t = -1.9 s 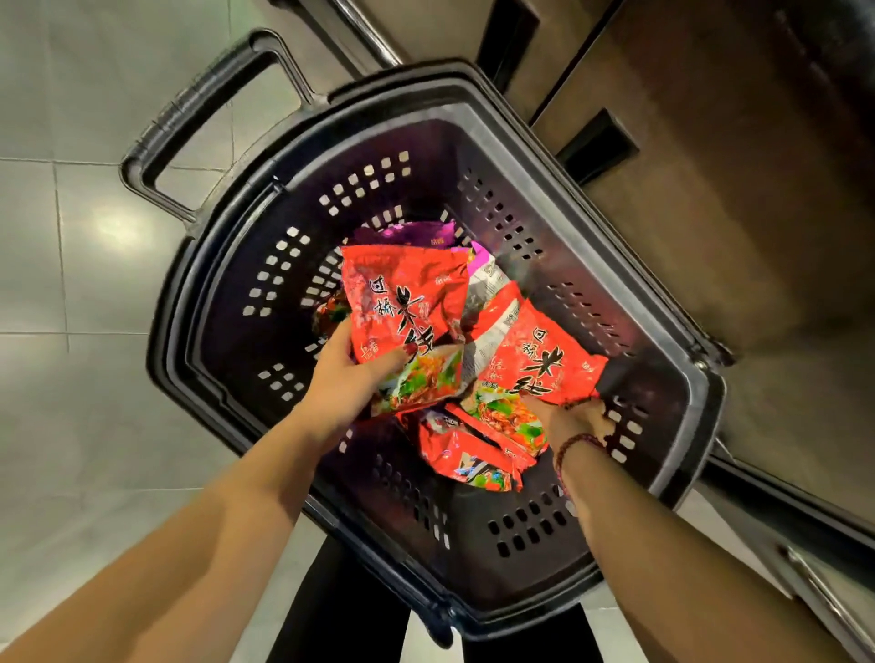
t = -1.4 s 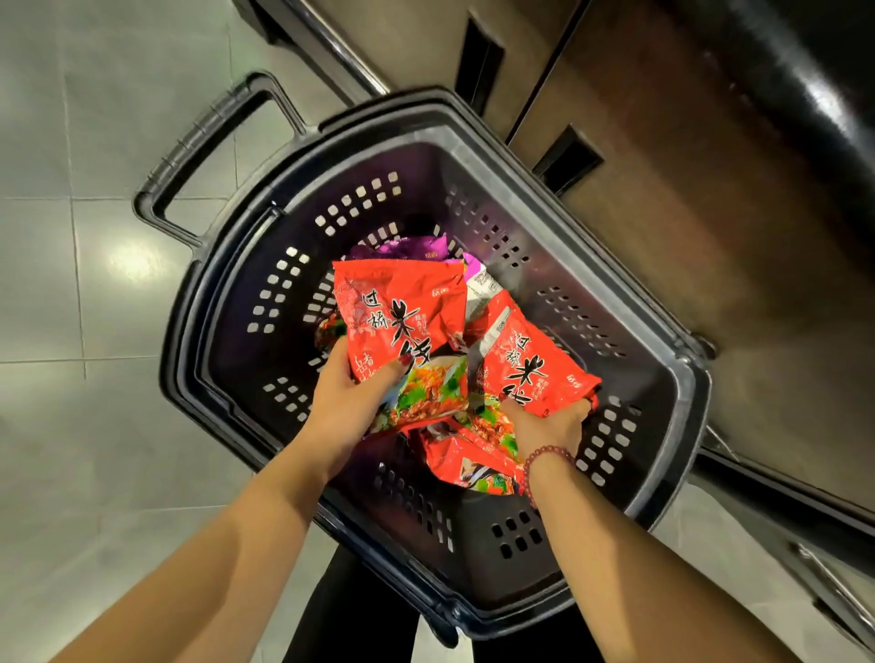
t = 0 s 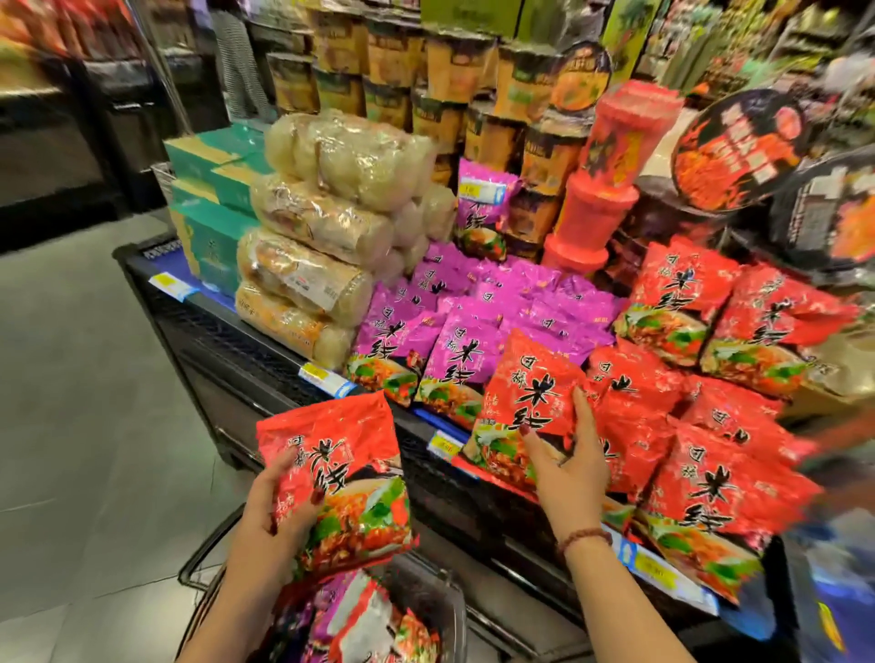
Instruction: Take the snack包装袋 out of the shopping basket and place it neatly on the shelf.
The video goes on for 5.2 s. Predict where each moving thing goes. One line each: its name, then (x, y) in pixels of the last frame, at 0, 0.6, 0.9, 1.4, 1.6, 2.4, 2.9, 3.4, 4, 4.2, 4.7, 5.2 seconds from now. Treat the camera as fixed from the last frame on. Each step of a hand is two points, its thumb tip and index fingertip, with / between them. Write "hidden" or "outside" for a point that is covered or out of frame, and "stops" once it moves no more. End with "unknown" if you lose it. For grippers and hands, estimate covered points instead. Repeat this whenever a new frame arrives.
red rice noodle packet: (339, 481) (366, 458) (375, 445) (398, 442) (458, 416) (677, 311) (669, 317) stops
left hand: (326, 499)/(306, 452) (366, 469)/(334, 425) (363, 459)/(340, 414) (399, 458)/(370, 409) (462, 432)/(428, 379) (656, 346)/(660, 293) (639, 361)/(665, 300) (643, 345)/(661, 294) (412, 394)/(417, 354) (315, 446)/(317, 407) (231, 590)/(225, 558) outside
right hand: (523, 427)/(572, 385) (529, 435)/(535, 374) (491, 430)/(532, 366) (501, 411)/(523, 359) (516, 401)/(533, 355) (673, 337)/(703, 295) (657, 352)/(688, 301) (663, 341)/(695, 293) (489, 401)/(502, 366) (397, 447)/(410, 408) (326, 546)/(333, 512) (356, 634)/(367, 597)

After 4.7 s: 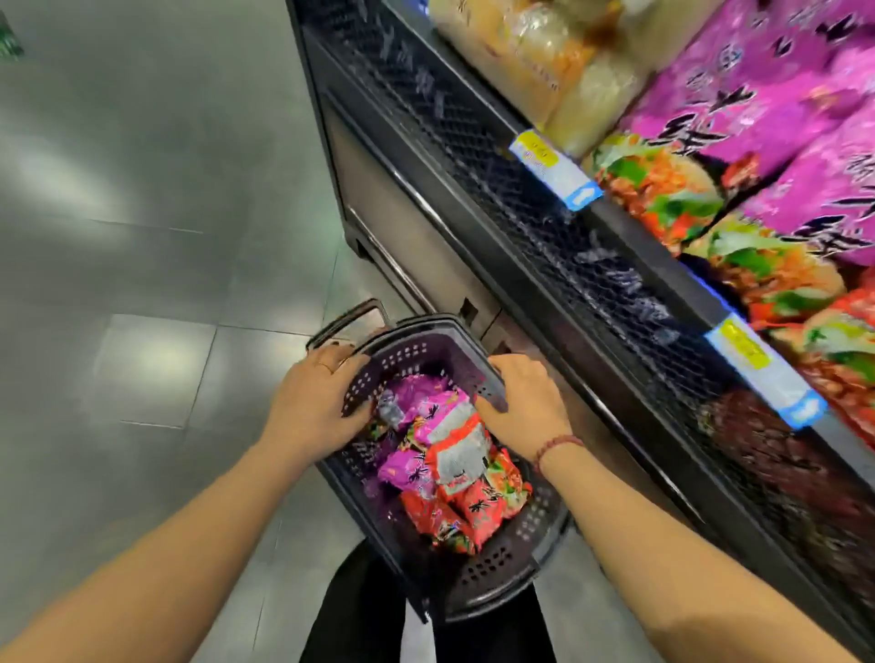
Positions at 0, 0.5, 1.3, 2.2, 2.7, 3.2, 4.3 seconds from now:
red rice noodle packet: (459, 455) (458, 456) (457, 445) (418, 464) (412, 465) (401, 465) (411, 403)
red rice noodle packet: (489, 500) (489, 500) (489, 500) (489, 500) (490, 482) (488, 508) (591, 440)
left hand: (371, 404)/(364, 363) (375, 474)/(356, 446) (385, 463)/(369, 445) (411, 439)/(405, 410) (429, 461)/(393, 420) (412, 459)/(385, 429) (399, 444)/(382, 322)
right hand: (477, 395)/(490, 358) (459, 460)/(473, 431) (454, 446)/(468, 430) (444, 441)/(442, 432) (464, 479)/(472, 472) (480, 497)/(487, 461) (646, 468)/(704, 407)

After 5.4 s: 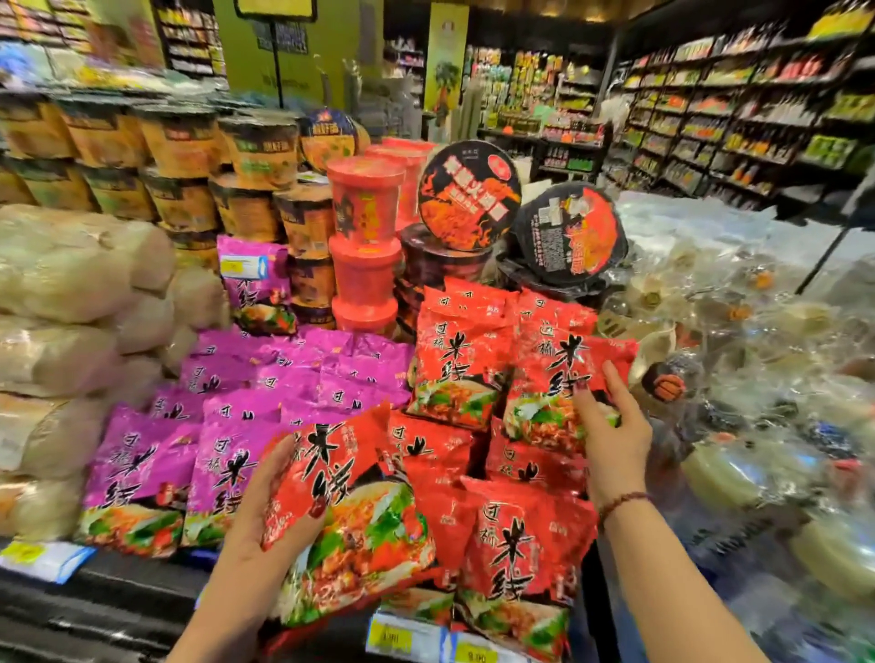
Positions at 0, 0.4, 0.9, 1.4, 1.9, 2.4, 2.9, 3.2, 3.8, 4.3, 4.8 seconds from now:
red rice noodle packet: (342, 509) (374, 483) (394, 467) (429, 426) (459, 370) (460, 375) (448, 397) (448, 397) hidden hidden hidden
left hand: (321, 511)/(295, 437) (347, 483)/(318, 414) (379, 477)/(341, 409) (431, 451)/(391, 362) (439, 426)/(443, 336) (431, 447)/(441, 349) (419, 429)/(432, 357) (285, 479)/(296, 429) outside outside outside
right hand: (576, 386)/(605, 357) (534, 394)/(572, 355) (511, 406)/(530, 360) (447, 437)/(458, 360) (453, 410)/(488, 349) (441, 426)/(471, 348) (434, 422)/(453, 353) (347, 473)/(359, 415) outside outside outside

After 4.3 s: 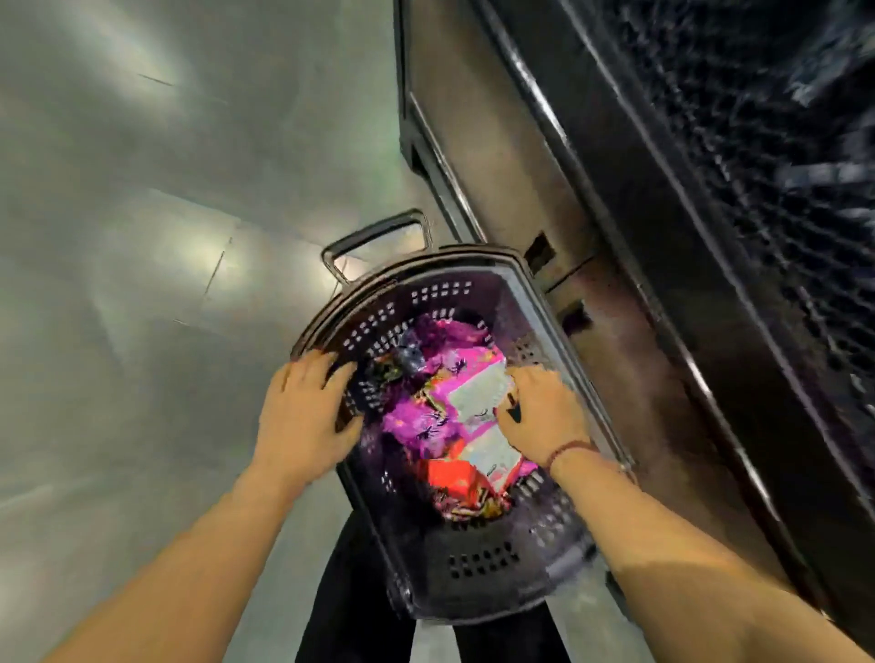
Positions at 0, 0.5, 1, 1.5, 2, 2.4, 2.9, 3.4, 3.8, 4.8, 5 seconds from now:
purple rice noodle packet: (472, 384) (467, 392) (467, 393) (422, 392) (401, 356) (411, 370) (325, 396) (315, 399) (311, 407) (211, 365) hidden
left hand: (359, 417)/(344, 373) (367, 421)/(348, 388) (364, 422)/(347, 403) (406, 378)/(394, 345) (398, 360)/(338, 332) (391, 389)/(366, 314) (334, 414)/(313, 386) (313, 420)/(299, 388) (321, 418)/(295, 394) (222, 326)/(24, 39) unknown
right hand: (499, 404)/(507, 376) (459, 417)/(464, 367) (463, 416)/(474, 386) (413, 429)/(432, 361) (408, 372)/(413, 362) (429, 382)/(419, 370) (430, 362)/(428, 355) (425, 414)/(435, 379) (437, 428)/(430, 396) outside unknown

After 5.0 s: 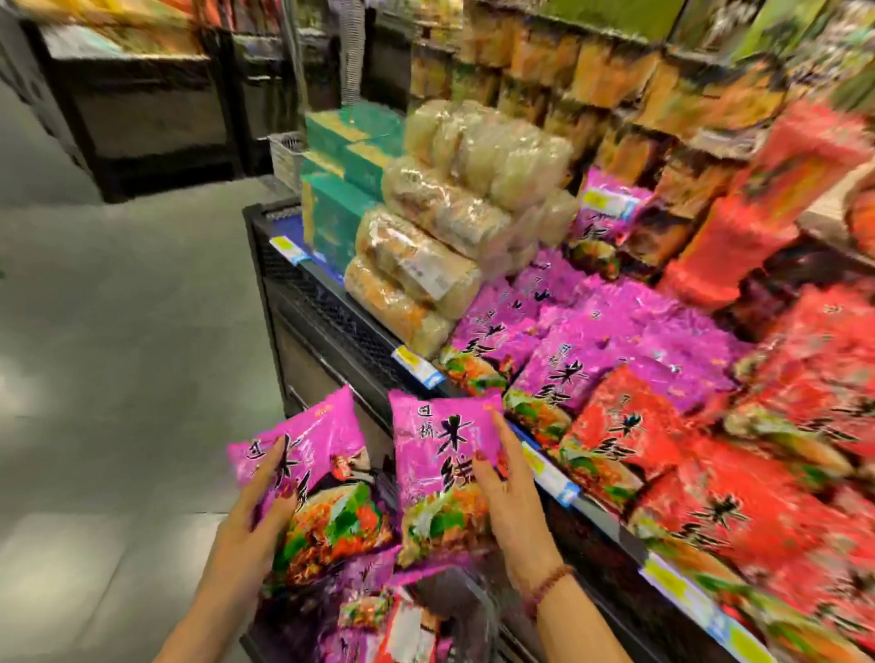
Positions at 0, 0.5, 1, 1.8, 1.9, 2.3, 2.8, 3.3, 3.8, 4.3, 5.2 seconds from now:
purple rice noodle packet: (312, 485) (454, 390) (523, 306) (548, 304) (556, 304) (631, 310) (710, 306) (715, 307) (724, 303) (724, 303) hidden
purple rice noodle packet: (446, 472) (594, 409) (684, 250) (664, 248) (660, 252) (660, 252) (660, 252) (660, 252) (660, 252) (660, 252) hidden
left hand: (294, 495)/(287, 439) (485, 435)/(450, 351) (552, 327)/(530, 259) (580, 328)/(562, 258) (575, 325)/(576, 256) (640, 337)/(645, 268) (583, 375)/(590, 346) (582, 372)/(588, 350) (568, 364)/(575, 340) (354, 458)/(349, 420) (285, 607)/(257, 576)
right hand: (470, 458)/(481, 414) (591, 414)/(613, 367) (664, 262)/(704, 227) (657, 267)/(682, 241) (634, 267)/(661, 228) (664, 326)/(689, 265) (723, 319)/(762, 273) (685, 317)/(710, 273) (669, 321)/(685, 283) (425, 460)/(430, 408) (337, 586)/(348, 557)

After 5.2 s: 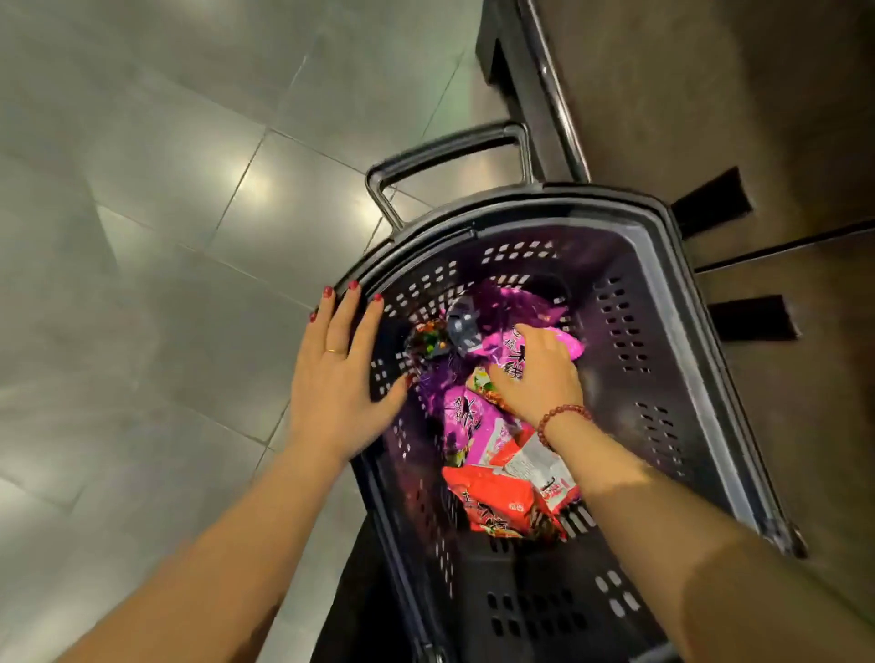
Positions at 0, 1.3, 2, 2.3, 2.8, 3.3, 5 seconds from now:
purple rice noodle packet: (474, 424) (513, 379) (536, 377) (522, 433) (452, 401) (439, 398) hidden
purple rice noodle packet: (517, 355) hidden hidden (549, 345) (536, 361) (524, 361) hidden
left hand: (406, 373)/(373, 300) (484, 363)/(477, 356) (530, 421)/(479, 375) (524, 414)/(513, 326) (473, 415)/(445, 392) (462, 403)/(436, 389) unknown
right hand: (491, 367)/(519, 329) (575, 416)/(552, 417) (555, 411)/(558, 389) (552, 440)/(535, 399) (541, 371)/(553, 366) (514, 367)/(540, 368) unknown

